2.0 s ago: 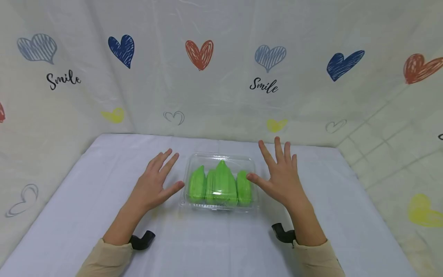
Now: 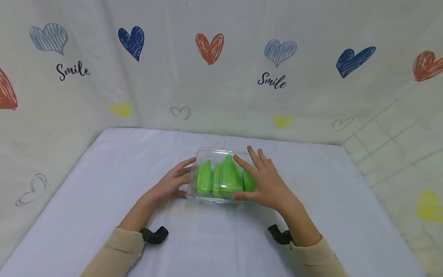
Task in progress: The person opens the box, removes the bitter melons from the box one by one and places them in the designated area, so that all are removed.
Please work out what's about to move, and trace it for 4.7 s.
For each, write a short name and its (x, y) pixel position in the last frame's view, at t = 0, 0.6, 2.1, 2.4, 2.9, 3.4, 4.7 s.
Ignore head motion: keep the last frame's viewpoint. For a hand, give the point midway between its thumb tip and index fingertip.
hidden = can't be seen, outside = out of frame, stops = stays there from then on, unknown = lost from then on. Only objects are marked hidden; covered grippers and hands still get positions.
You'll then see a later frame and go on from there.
right hand: (239, 178) (237, 183) (240, 189) (242, 191) (242, 189) (242, 189) (244, 186)

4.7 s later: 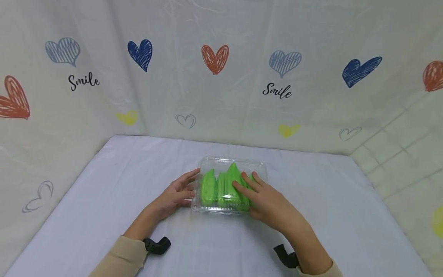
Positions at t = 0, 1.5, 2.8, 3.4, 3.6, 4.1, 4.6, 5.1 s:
right hand: (248, 196) (254, 193) (254, 194) (254, 193) (254, 194) (254, 192) (253, 191) (261, 185)

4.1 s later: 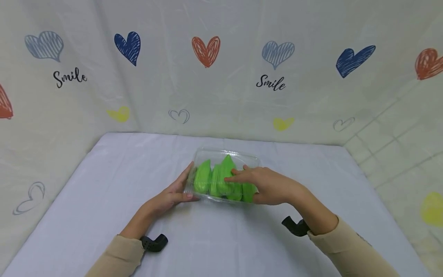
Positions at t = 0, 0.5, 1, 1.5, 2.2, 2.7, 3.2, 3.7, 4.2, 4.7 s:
clear plastic clamshell box: (224, 177) (223, 177) (228, 177) (229, 178) (228, 177) (229, 175) (229, 173) (229, 171) stops
right hand: (248, 187) (247, 186) (255, 180) (256, 174) (260, 163) (263, 152) (266, 144) (269, 141) (274, 138) (274, 138)

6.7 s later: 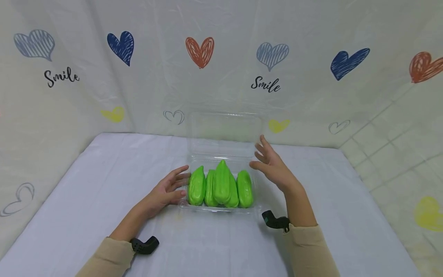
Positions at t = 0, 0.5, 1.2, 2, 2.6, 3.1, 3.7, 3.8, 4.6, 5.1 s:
green bitter melon: (221, 182) (221, 182) (221, 182) (221, 182) (221, 182) (221, 182) (221, 182) (221, 182) (224, 192) (224, 191)
right hand: (262, 148) (261, 150) (260, 153) (256, 157) (236, 171) (232, 175) (229, 178) (228, 179) (224, 183) (224, 186)

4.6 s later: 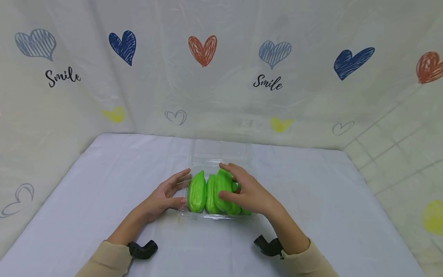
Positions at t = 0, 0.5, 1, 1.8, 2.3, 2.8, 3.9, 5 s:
green bitter melon: (224, 189) (224, 188) (225, 187) (229, 182) (232, 179) (236, 176) (248, 168) (257, 164)
right hand: (225, 180) (225, 183) (228, 183) (233, 180) (236, 176) (240, 174) (254, 165) (264, 160)

